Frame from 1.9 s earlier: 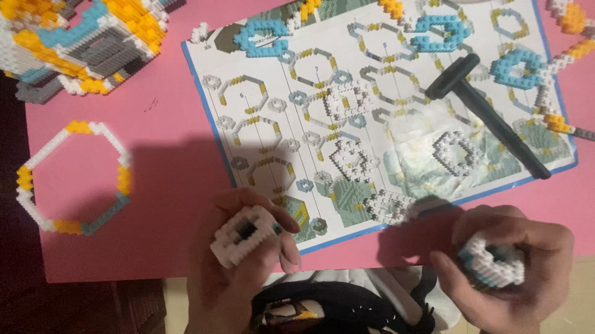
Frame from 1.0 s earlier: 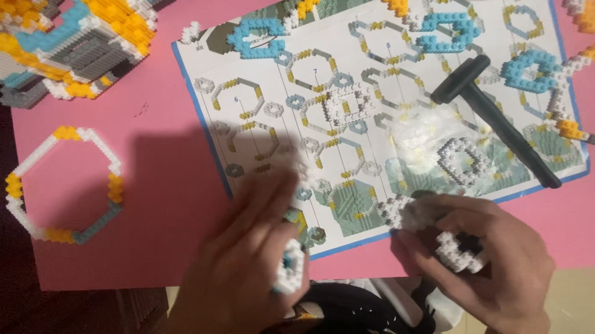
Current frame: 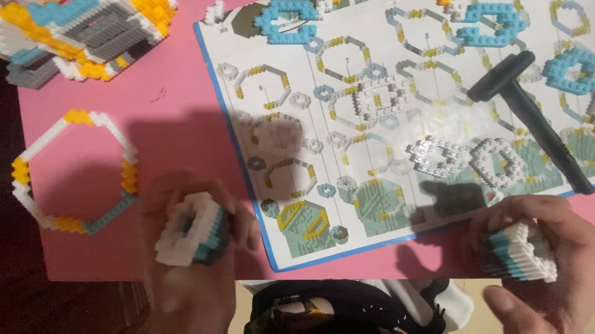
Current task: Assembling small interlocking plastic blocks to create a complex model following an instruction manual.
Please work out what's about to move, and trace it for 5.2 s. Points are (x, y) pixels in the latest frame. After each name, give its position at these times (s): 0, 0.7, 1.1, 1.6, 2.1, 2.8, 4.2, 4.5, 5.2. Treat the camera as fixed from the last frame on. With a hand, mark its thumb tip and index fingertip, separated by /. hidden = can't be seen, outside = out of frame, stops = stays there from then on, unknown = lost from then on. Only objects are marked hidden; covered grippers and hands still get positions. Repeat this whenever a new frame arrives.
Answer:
white, blue and gray block tube: (192, 231) (210, 226) (183, 231) (210, 204) (230, 200) (234, 197) (221, 205) (219, 207) (256, 206)
white, blue and gray block tube: (519, 251) (496, 266) (456, 268) (449, 233) (449, 225) (449, 230) (436, 246) (438, 234) (427, 237)
left hand: (192, 208)/(186, 171) (176, 226)/(226, 186) (160, 217)/(206, 190) (187, 200)/(211, 173) (202, 206)/(233, 174) (207, 204)/(230, 172) (196, 212)/(230, 175) (193, 213)/(230, 175) (269, 250)/(248, 184)
right hand: (494, 288)/(520, 204) (458, 276)/(479, 237) (469, 308)/(444, 244) (426, 265)/(447, 213) (437, 257)/(449, 204) (453, 253)/(464, 203) (432, 280)/(465, 215) (435, 270)/(468, 210) (407, 265)/(423, 206)

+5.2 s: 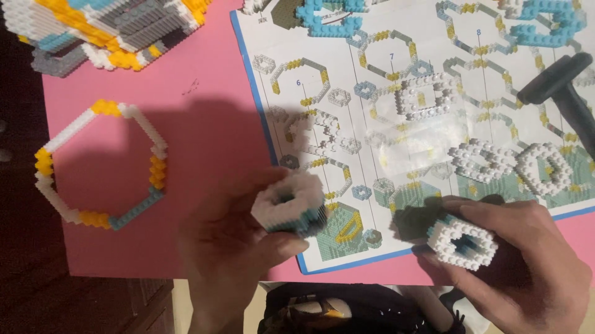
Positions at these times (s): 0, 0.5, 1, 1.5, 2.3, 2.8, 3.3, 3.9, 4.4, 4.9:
white, blue and gray block tube: (290, 204) (319, 214) (325, 243) (324, 238) (334, 238) stops
white, blue and gray block tube: (461, 242) (463, 241) (483, 249) (485, 250) (473, 303) (455, 299) (459, 288) (462, 312) outside outside
small white block ring: (482, 161) (482, 161) (482, 161) (482, 161) (482, 161) (482, 161) (469, 170) (484, 204) (426, 191) hidden
left hand: (298, 250)/(277, 180) (329, 255)/(303, 182) (315, 260)/(324, 224) (309, 266)/(296, 187) (462, 318)/(466, 284) (457, 320)/(453, 275) (434, 304)/(455, 269) (448, 326)/(464, 291) outside/(470, 331) outside
right hand: (437, 270)/(458, 209) (437, 267)/(461, 209) (460, 275)/(488, 227) (454, 279)/(501, 222) (461, 330)/(466, 273) (521, 244)/(594, 187) (474, 210)/(508, 166) (480, 237)/(531, 214) (420, 263)/(460, 204) (479, 149)/(520, 99)

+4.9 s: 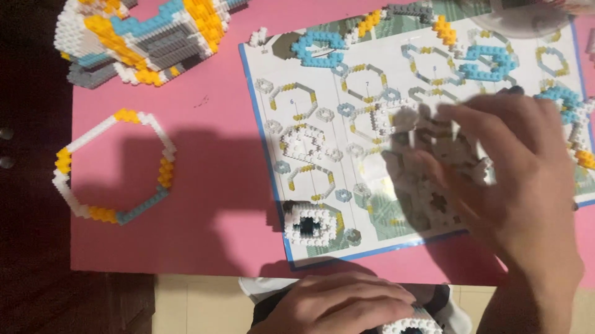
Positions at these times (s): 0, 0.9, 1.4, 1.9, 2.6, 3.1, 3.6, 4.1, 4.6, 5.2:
white, blue and gray block tube: (411, 328) (411, 329) (417, 325) (412, 302) (408, 296) (405, 298) (406, 296) (410, 290) (411, 287) (412, 283)
small white block ring: (304, 144) (304, 148) (430, 236) (450, 246) (450, 246) (450, 246) (446, 245) (442, 248) (446, 245) (427, 237)
left hand: (390, 325)/(402, 309) (391, 330)/(402, 317) (398, 319)/(412, 307) (412, 324)/(404, 280) (407, 312)/(400, 277) (402, 303)/(401, 279) (399, 320)/(400, 277) (410, 312)/(400, 276) (409, 308)/(401, 274) (407, 299)/(404, 272)
right hand: (421, 157)/(442, 117) (306, 174)/(319, 128) (435, 275)/(449, 223) (451, 275)/(467, 221) (471, 212)/(495, 191) (412, 278)/(489, 241) (417, 260)/(459, 232) (426, 267)/(463, 246) (434, 273)/(462, 239) (413, 285)/(453, 231)

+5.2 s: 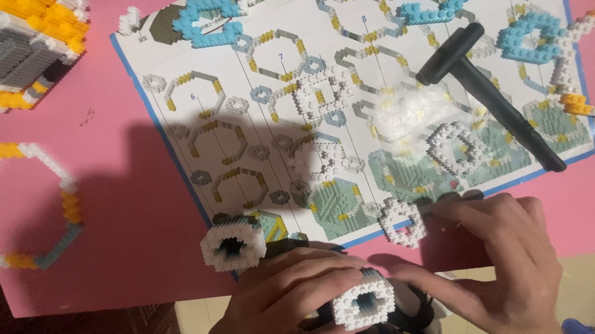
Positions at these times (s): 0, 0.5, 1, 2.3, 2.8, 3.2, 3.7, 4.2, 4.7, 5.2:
white, blue and gray block tube: (363, 301) (363, 309) (364, 308) (368, 302) (364, 300) (366, 322) (367, 306) (367, 301) (375, 286) (371, 272)
small white block ring: (402, 222) (399, 222) (408, 209) (398, 207) (398, 207) (378, 185) (361, 136) stops
small white block ring: (316, 160) (316, 160) (316, 160) (461, 325) (456, 305) (396, 254) (492, 193) (543, 299) (488, 278) (476, 273)
left hand: (353, 326)/(358, 283) outside/(358, 287) outside/(357, 283) (362, 327)/(360, 275) (352, 327)/(359, 276) outside/(361, 296) (359, 328)/(365, 281) (353, 327)/(360, 281) (367, 310)/(368, 264) (361, 296)/(363, 257)
right hand: (389, 277)/(431, 213) (394, 265)/(422, 210) (410, 264)/(428, 204) (472, 321)/(453, 312) (436, 327)/(454, 283) (379, 281)/(410, 232) (477, 226)/(483, 194) (527, 294)/(505, 292) (470, 306)/(466, 280) (447, 300)/(465, 275)

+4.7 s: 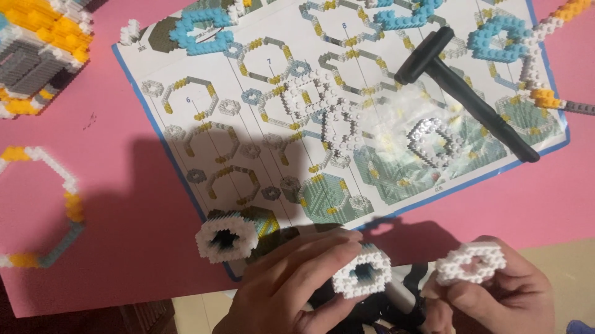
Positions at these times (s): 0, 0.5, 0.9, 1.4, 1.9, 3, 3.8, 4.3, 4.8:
white, blue and gray block tube: (361, 272) (357, 258) (355, 251) (360, 258) (365, 277) (366, 279) (365, 281) (364, 274) (360, 268)
small white block ring: (470, 263) (457, 256) (470, 269) (467, 269) (442, 254) (412, 215) (412, 224) (423, 256) (436, 249)
left hand: (354, 296)/(353, 250) (349, 282)/(349, 244) (357, 272)/(345, 232) (349, 281)/(354, 245) (354, 299)/(359, 262) (356, 297)/(361, 254) (357, 298)/(360, 258) (354, 298)/(360, 251) (351, 298)/(355, 249)
right hand: (456, 291)/(453, 267) (434, 286)/(450, 261) (441, 280)/(452, 263) (460, 277)/(471, 268) (425, 260)/(439, 244) (419, 231)/(435, 212) (419, 255)/(448, 213) (429, 283)/(455, 239) (429, 286)/(468, 239)

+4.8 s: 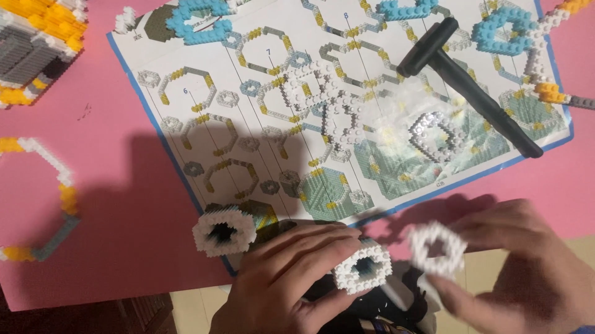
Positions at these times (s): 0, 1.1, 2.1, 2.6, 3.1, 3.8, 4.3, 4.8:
white, blue and gray block tube: (361, 266) (363, 278) (363, 272) (382, 316) (182, 176) (214, 118) (222, 123) (272, 137)
small white block ring: (437, 248) (434, 214) (433, 211) (434, 211) (424, 207) (427, 201) (426, 196) (428, 192)
left hand: (351, 296)/(355, 247) (358, 300)/(357, 254) (356, 299)/(357, 251) (374, 310)/(368, 297) (208, 227)/(153, 126) (227, 161)/(207, 97) (248, 164)/(222, 103) (286, 169)/(269, 125)
right hand: (429, 284)/(470, 238) (422, 240)/(462, 202) (437, 256)/(464, 193) (404, 230)/(465, 199) (400, 237)/(429, 187) (399, 230)/(438, 180) (402, 215)/(430, 175) (397, 217)/(439, 167)

